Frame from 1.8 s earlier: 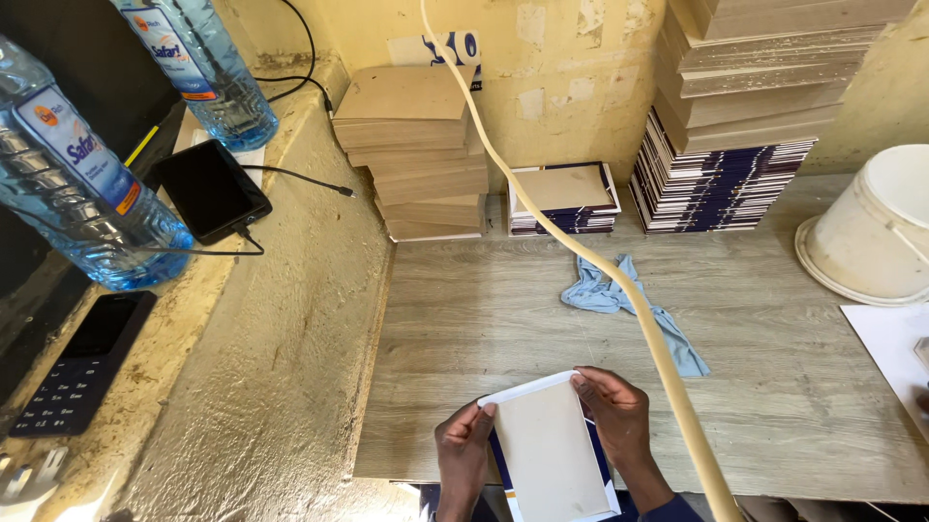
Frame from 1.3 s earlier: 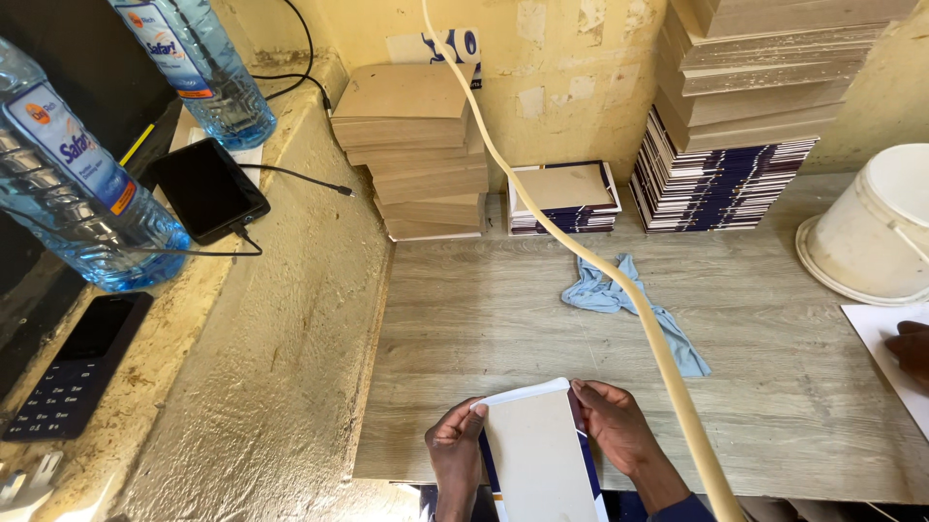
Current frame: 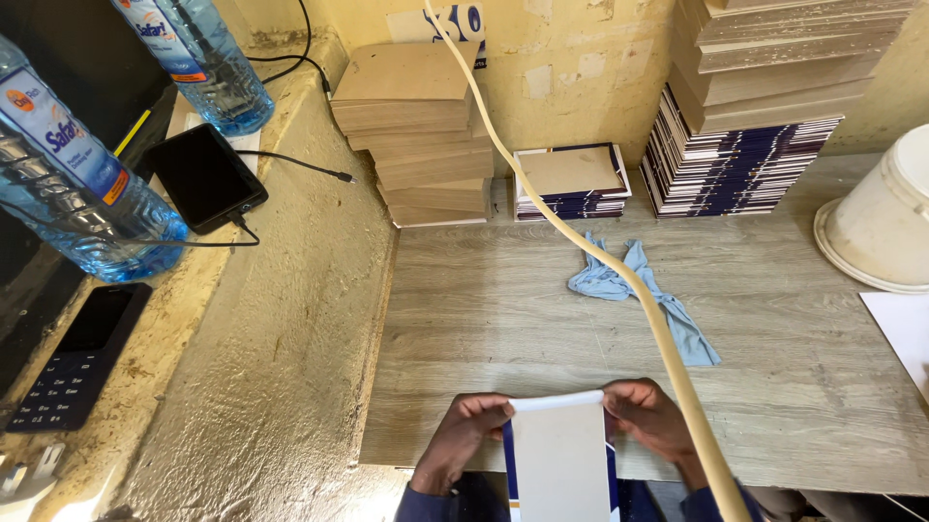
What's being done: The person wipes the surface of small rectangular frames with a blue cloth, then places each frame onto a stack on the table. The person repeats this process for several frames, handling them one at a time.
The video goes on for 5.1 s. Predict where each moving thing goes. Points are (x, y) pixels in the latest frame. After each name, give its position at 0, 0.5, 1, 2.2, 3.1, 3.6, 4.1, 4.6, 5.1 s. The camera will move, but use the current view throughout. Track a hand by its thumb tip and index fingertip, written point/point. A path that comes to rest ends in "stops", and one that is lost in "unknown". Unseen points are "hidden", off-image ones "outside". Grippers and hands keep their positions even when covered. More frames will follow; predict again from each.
rectangular cardboard frame with navy and white cover: (559, 463) (555, 433) (556, 434) (554, 435) (581, 439) (563, 460) (556, 453) (548, 448) (564, 434)
light blue cloth: (627, 284) (627, 284) (627, 284) (537, 327) (651, 325) stops
left hand: (516, 412)/(520, 417) (504, 372)/(511, 372) (542, 392)/(534, 366) (533, 411)/(533, 393) (518, 403)/(513, 369) (493, 404)/(520, 411) (485, 404)/(513, 411) (499, 405)/(515, 414) (489, 404)/(471, 367)
right hand: (604, 407)/(612, 429) (559, 394)/(571, 368) (576, 349)/(571, 352) (505, 372)/(497, 375) unknown

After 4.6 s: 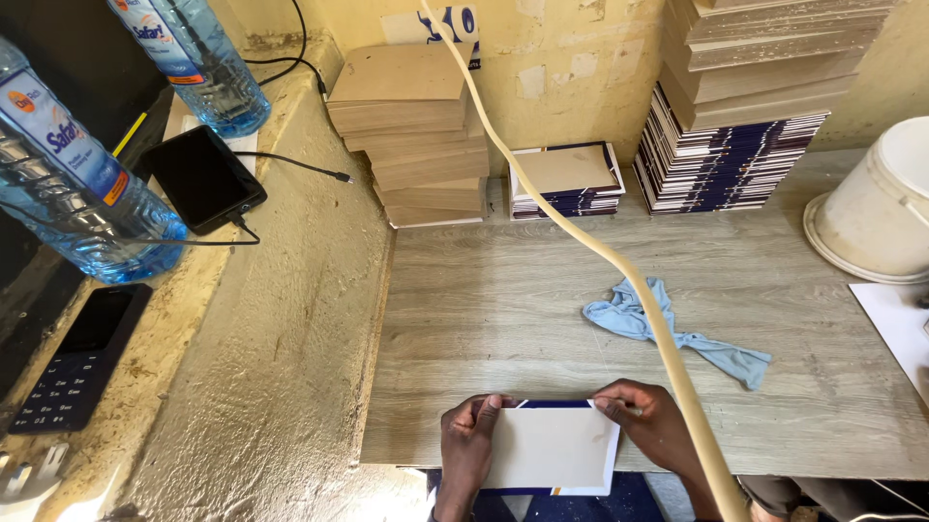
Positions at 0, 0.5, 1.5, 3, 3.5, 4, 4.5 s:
rectangular cardboard frame with navy and white cover: (549, 445) (564, 431) (578, 396) (506, 354) (526, 346) (527, 352) (514, 386)
left hand: (499, 404)/(515, 412) (490, 403)/(471, 367) (521, 448)/(533, 449) (482, 417)/(496, 405) (528, 438)/(534, 435) (502, 424)/(509, 421) (486, 406)/(494, 409)
right hand: (598, 409)/(592, 411) (592, 396)/(581, 400) (658, 365)/(632, 363) (589, 425)/(554, 403) (594, 403)/(570, 415) (595, 414)/(577, 430) (579, 433)/(577, 444)

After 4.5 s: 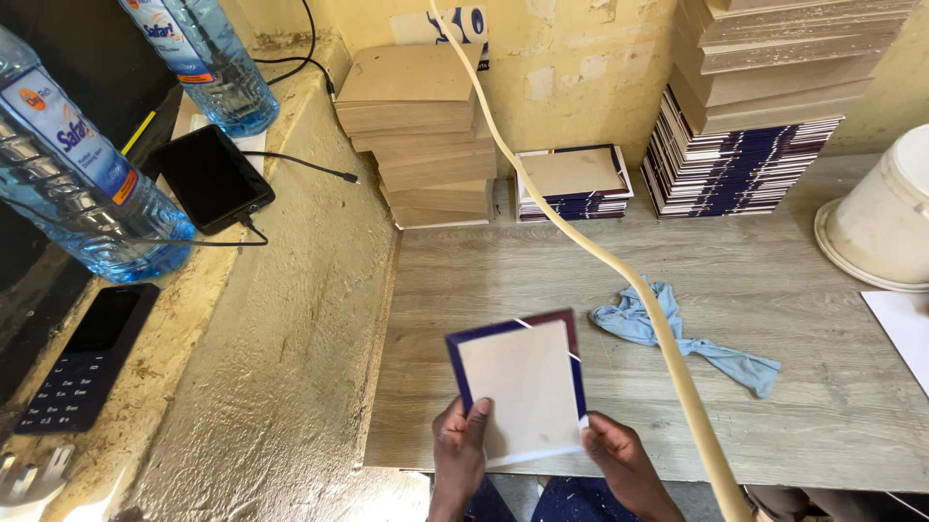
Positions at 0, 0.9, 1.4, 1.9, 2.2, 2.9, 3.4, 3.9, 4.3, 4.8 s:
rectangular cardboard frame with navy and white cover: (518, 389) (568, 291) (567, 175) stops
rectangular cardboard frame with navy and white cover: hidden hidden (790, 342) (790, 342) (790, 342) (790, 342) (818, 381) (578, 460) (553, 393) (548, 379)
left hand: (490, 408)/(498, 411) (485, 398)/(483, 380) (501, 401)/(504, 395) (504, 399)/(506, 394) (505, 398)/(507, 394) (758, 453)/(755, 458) (801, 448)/(787, 452) (513, 460)/(524, 432) (511, 360)/(491, 358) (538, 366)/(530, 355)
right hand: (583, 437)/(581, 448) (613, 307)/(605, 304) (576, 226)/(546, 199) (585, 211)/(556, 187) (576, 221)/(549, 197) (816, 399)/(821, 385) outside/(891, 444) (623, 444)/(623, 449) (587, 352)/(583, 351) (543, 377)/(546, 363)

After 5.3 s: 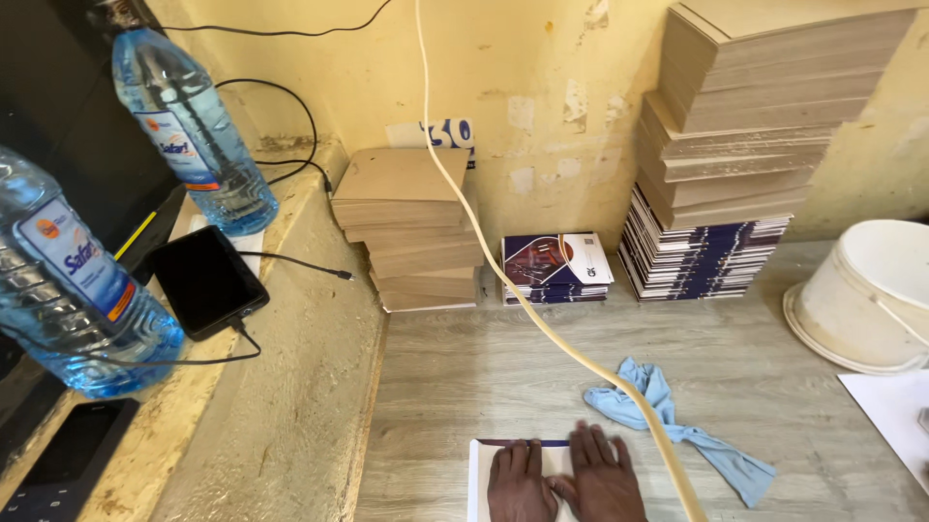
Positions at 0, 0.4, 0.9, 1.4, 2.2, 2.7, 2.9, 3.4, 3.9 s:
rectangular cardboard frame with navy and white cover: (553, 489) (550, 500) (554, 501) (553, 501) (552, 502) (563, 521) outside outside (553, 489)
light blue cloth: (650, 410) (650, 410) (580, 409) (585, 415) (537, 403) (636, 414) (632, 414) (635, 387) (635, 387)
left hand: (553, 481)/(537, 442) (535, 476)/(525, 444) (530, 478)/(523, 446) (526, 482)/(529, 447) (522, 490)/(526, 469) unknown
right hand: (548, 484)/(567, 436) (554, 483)/(580, 450) (544, 452)/(541, 454) (549, 455)/(548, 460) (506, 447)/(514, 462) (595, 456)/(591, 454) (588, 470)/(586, 454) (595, 508)/(595, 496) (584, 450)/(589, 442)

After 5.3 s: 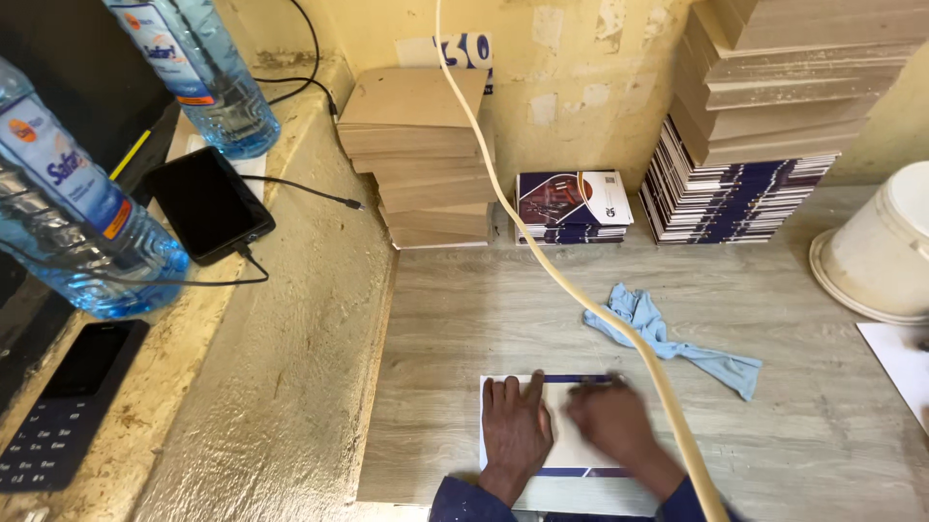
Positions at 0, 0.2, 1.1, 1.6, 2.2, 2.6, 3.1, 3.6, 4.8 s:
rectangular cardboard frame with navy and white cover: (560, 425) (559, 425) (563, 429) (558, 426) (553, 453) (551, 472) (556, 475) (562, 479) (566, 489)
light blue cloth: (649, 328) (643, 327) (588, 351) (589, 314) (602, 306) stops
left hand: (544, 416)/(541, 380) (541, 414)/(539, 381) (547, 413)/(542, 398) (581, 465)/(552, 492) (545, 495)/(542, 468) (495, 432)/(512, 430) (502, 435)/(511, 434) (508, 432)/(512, 430) (517, 433)/(528, 444)
right hand: (566, 414)/(581, 421) (595, 332)/(587, 326) (544, 380)/(552, 386) (582, 345)/(546, 322) (592, 421)/(566, 415) (605, 422)/(572, 415) (589, 412)/(586, 410) (600, 415)/(593, 415) (619, 431)/(614, 447)

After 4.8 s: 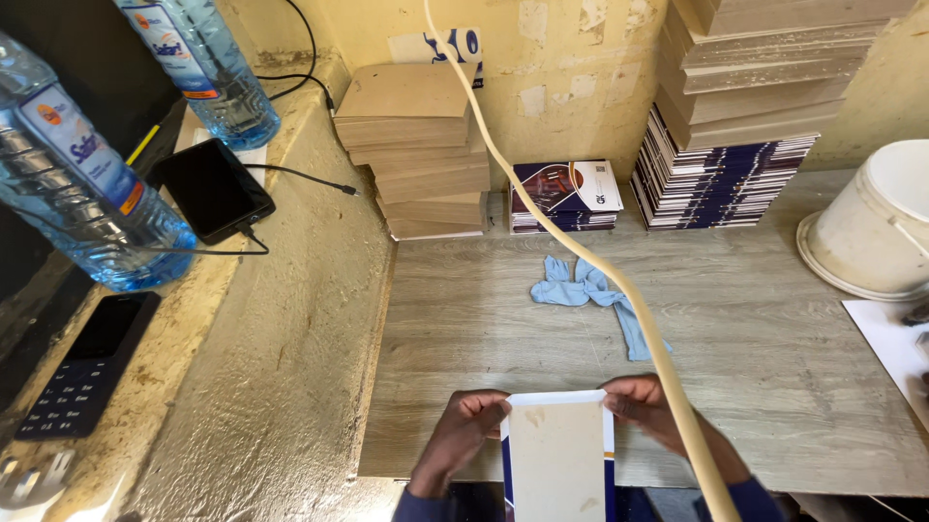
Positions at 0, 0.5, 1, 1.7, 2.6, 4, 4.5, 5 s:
rectangular cardboard frame with navy and white cover: (557, 464) (554, 431) (549, 441) (549, 452) (548, 447) (550, 482) (565, 455) (567, 452)
light blue cloth: (592, 291) (592, 291) (592, 291) (571, 350) (590, 357) (578, 301) stops
left hand: (510, 411)/(520, 422) (503, 372)/(507, 372) (527, 406)/(529, 369) (528, 411)/(525, 392) (533, 422)/(532, 409) unknown
right hand: (609, 408)/(604, 424) (545, 394)/(560, 362) (555, 414)/(563, 408) (561, 391)/(567, 396) (586, 386)/(586, 396) (554, 471)/(575, 442) (595, 391)/(581, 388) (595, 395)/(594, 392)

